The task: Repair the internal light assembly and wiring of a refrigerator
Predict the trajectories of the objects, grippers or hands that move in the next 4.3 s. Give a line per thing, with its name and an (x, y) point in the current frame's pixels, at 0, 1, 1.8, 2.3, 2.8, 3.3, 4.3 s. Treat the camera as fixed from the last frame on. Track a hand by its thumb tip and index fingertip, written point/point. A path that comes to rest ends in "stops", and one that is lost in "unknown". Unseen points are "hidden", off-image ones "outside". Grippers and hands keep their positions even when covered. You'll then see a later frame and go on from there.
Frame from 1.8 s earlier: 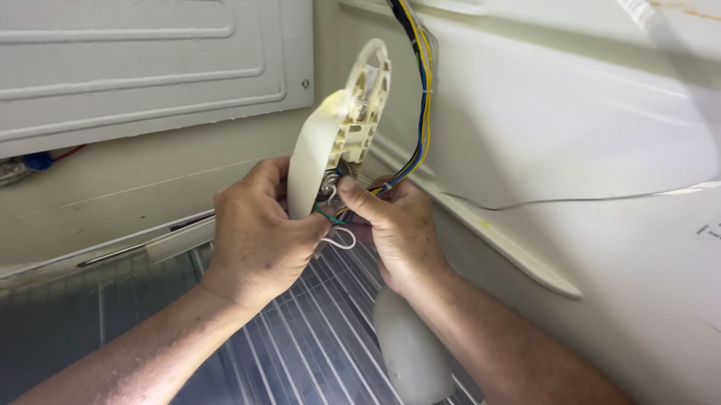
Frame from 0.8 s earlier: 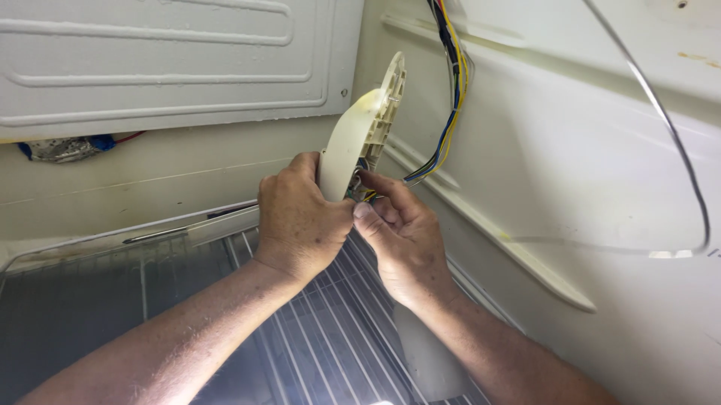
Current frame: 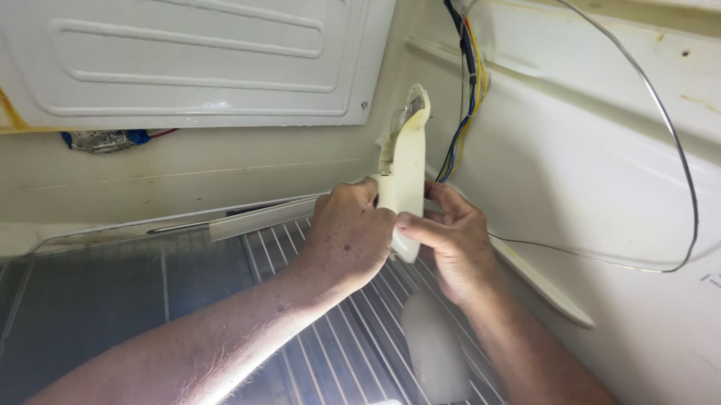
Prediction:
cream plastic light and thermostat housing: (404, 169) (422, 170) (411, 172) (410, 169) (405, 168) (391, 169) (382, 171)
left hand: (397, 216)/(385, 190) (408, 219)/(408, 194) (405, 211)/(393, 195) (403, 212)/(390, 196) (383, 206)/(384, 216) (365, 202)/(372, 214) (368, 205)/(370, 211)
right hand: (390, 221)/(406, 183) (477, 210)/(432, 189) (454, 198)/(418, 194) (460, 193)/(420, 190) (422, 203)/(413, 179) (390, 216)/(401, 183) (384, 213)/(387, 201)

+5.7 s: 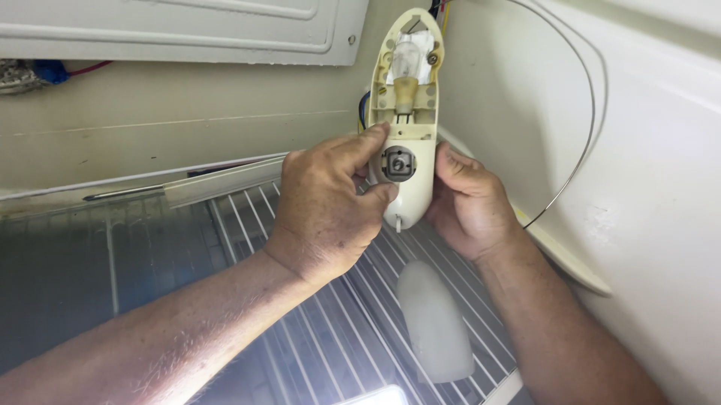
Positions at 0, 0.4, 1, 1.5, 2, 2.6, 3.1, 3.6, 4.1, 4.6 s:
cream plastic light and thermostat housing: (404, 121) (425, 114) (442, 108) (433, 119) (434, 113) (437, 116) (462, 99) (450, 95) (437, 98) (425, 105)
left hand: (398, 189)/(389, 126) (396, 192)/(399, 127) (410, 200)/(394, 136) (421, 213)/(411, 125) (432, 214)/(408, 138) (439, 220)/(420, 133) (459, 225)/(403, 119) (452, 222)/(398, 143) (444, 221)/(392, 148) (456, 213)/(392, 150)
right hand: (439, 147)/(400, 140) (449, 155)/(418, 142) (464, 168)/(431, 149) (460, 175)/(421, 147) (459, 184)/(427, 143) (469, 176)/(428, 146) (480, 160)/(440, 134) (481, 157)/(436, 144) (477, 169)/(420, 151) (450, 183)/(408, 157)

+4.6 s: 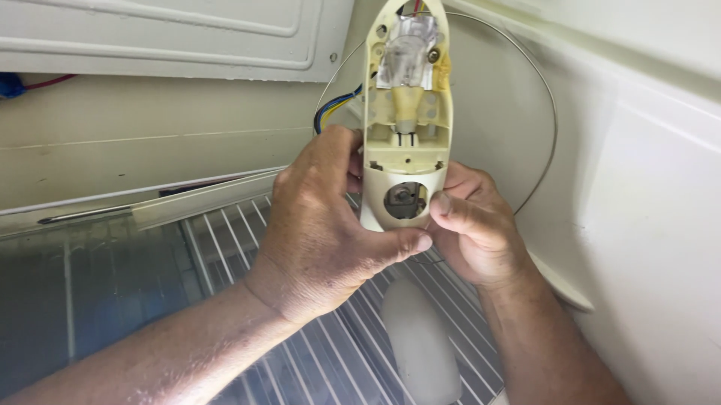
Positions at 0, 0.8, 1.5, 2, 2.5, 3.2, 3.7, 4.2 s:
cream plastic light and thermostat housing: (407, 126) (404, 130) (392, 131) (415, 117) (419, 107) stops
left hand: (440, 236)/(374, 170) (419, 238)/(407, 161) (425, 224)/(386, 158) (440, 201)/(410, 159) (448, 202)/(403, 143) (451, 187)/(407, 143) (442, 189)/(403, 147) (449, 177)/(394, 69)
right hand: (434, 204)/(391, 176) (432, 213)/(399, 161) (433, 187)/(396, 164) (464, 179)/(400, 138) (461, 187)/(405, 134) (458, 186)/(407, 130) (459, 185)/(407, 128) (458, 178)/(420, 148)

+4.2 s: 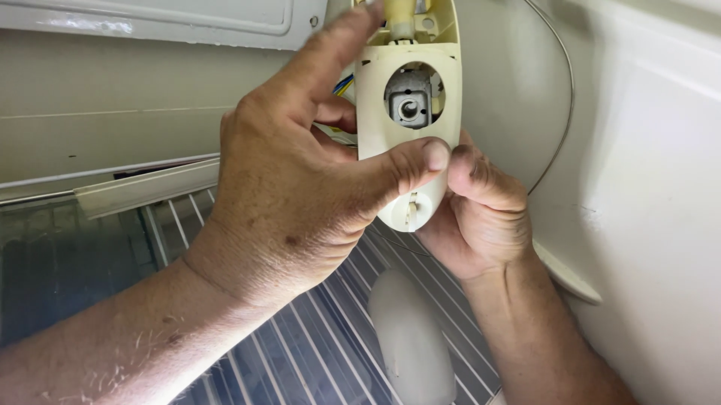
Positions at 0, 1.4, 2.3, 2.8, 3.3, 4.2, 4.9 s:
left hand: (447, 150)/(377, 12) (443, 155)/(402, 46) (449, 157)/(409, 51) (451, 159)/(399, 40) (443, 163)/(390, 33) (463, 168)/(410, 49) (457, 159)/(422, 53)
right hand: (458, 155)/(411, 120) (458, 154)/(395, 101) (460, 150)/(387, 95) (463, 155)/(395, 87) (461, 154)/(390, 91) (460, 154)/(390, 87) (437, 148)/(399, 116)

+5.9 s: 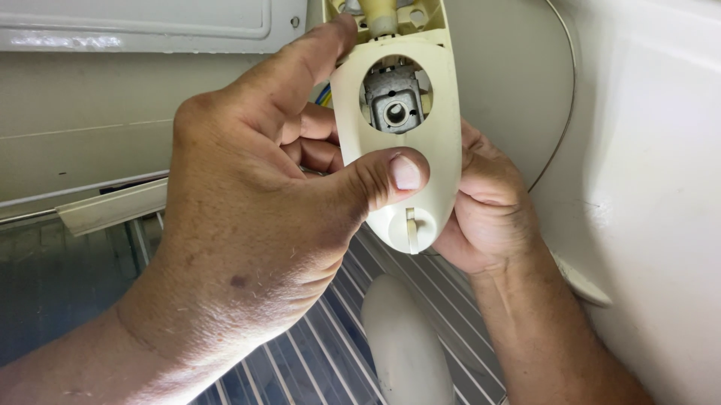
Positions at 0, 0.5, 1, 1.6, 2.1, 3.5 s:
cream plastic light and thermostat housing: (394, 61) (395, 66) (395, 82) (394, 91) (389, 88) (367, 90)
left hand: (426, 165)/(360, 14) (418, 170)/(382, 36) (428, 202)/(409, 87) (426, 203)/(408, 85) (434, 184)/(409, 96) (392, 206)/(352, 76)
right hand: (419, 154)/(391, 122) (405, 175)/(388, 142) (409, 184)/(387, 146) (419, 171)/(392, 122) (420, 182)/(397, 109) (405, 215)/(365, 140)

